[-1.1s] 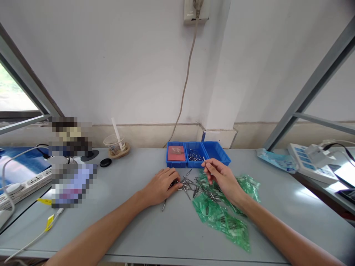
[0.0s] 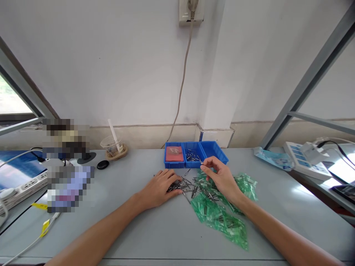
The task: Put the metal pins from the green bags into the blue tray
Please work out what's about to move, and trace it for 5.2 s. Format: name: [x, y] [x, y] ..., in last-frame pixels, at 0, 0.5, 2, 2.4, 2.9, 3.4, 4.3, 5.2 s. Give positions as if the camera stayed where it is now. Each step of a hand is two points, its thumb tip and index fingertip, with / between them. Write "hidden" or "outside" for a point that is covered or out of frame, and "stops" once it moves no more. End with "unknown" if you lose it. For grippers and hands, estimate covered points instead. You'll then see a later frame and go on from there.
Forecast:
right hand: [202, 165]/[204, 167] [205, 163]/[201, 168] [200, 168]/[201, 169] [204, 162]/[204, 171] [189, 189]/[189, 177] [190, 185]/[192, 184] [198, 168]/[198, 169] [202, 164]/[201, 169]

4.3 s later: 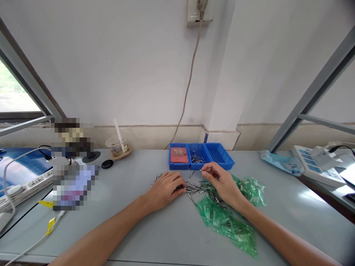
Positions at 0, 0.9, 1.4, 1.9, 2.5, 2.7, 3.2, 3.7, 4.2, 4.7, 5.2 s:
left hand: [186, 190]/[184, 189] [187, 193]/[186, 185] [187, 192]/[185, 186] [187, 191]/[183, 189] [185, 189]/[184, 189] [185, 188]/[182, 190] [184, 185]/[181, 188] stops

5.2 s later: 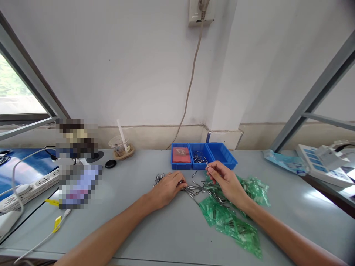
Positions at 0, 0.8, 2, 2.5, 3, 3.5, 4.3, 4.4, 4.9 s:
metal pin: [207, 166] [207, 166] [208, 165] [208, 166] [206, 168] [212, 161] [208, 164] stops
left hand: [187, 184]/[185, 186] [184, 180]/[181, 185] [184, 180]/[181, 183] [185, 179]/[182, 182] [182, 177]/[186, 179] stops

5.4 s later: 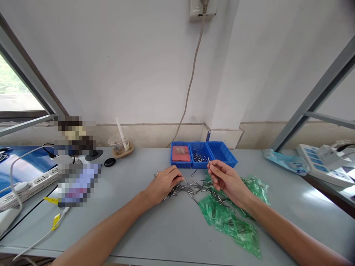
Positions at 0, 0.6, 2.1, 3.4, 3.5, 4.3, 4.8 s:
metal pin: hidden hidden hidden hidden hidden [201, 175] [208, 165]
left hand: [183, 178]/[183, 180] [182, 176]/[182, 179] [181, 175]/[182, 177] [187, 182]/[184, 183] [188, 183]/[185, 184] [182, 175]/[185, 176] [184, 179]/[187, 179]
right hand: [211, 165]/[209, 168] [213, 163]/[212, 165] [208, 168]/[209, 170] [202, 173]/[200, 174] [197, 182]/[194, 182] [202, 174]/[208, 181] [208, 165]/[208, 169]

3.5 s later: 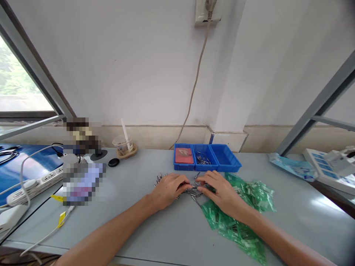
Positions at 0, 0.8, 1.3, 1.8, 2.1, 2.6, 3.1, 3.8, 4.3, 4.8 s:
metal pin: hidden [203, 178] [211, 169] [207, 169] [206, 169] [207, 168] [207, 172] [208, 167] [205, 169] [204, 169]
left hand: [191, 186]/[188, 186] [184, 178]/[188, 179] [187, 182]/[189, 182] [195, 205]/[194, 182] [191, 195]/[192, 184] [191, 192]/[189, 189] [191, 193]/[188, 190] stops
right hand: [200, 186]/[197, 185] [205, 178]/[211, 185] [211, 169]/[211, 173] [210, 171]/[207, 170] [208, 172]/[204, 169] [210, 170]/[207, 174] [206, 173]/[211, 175] [210, 169]/[207, 171] [207, 172]/[209, 175] [208, 171]/[206, 175]

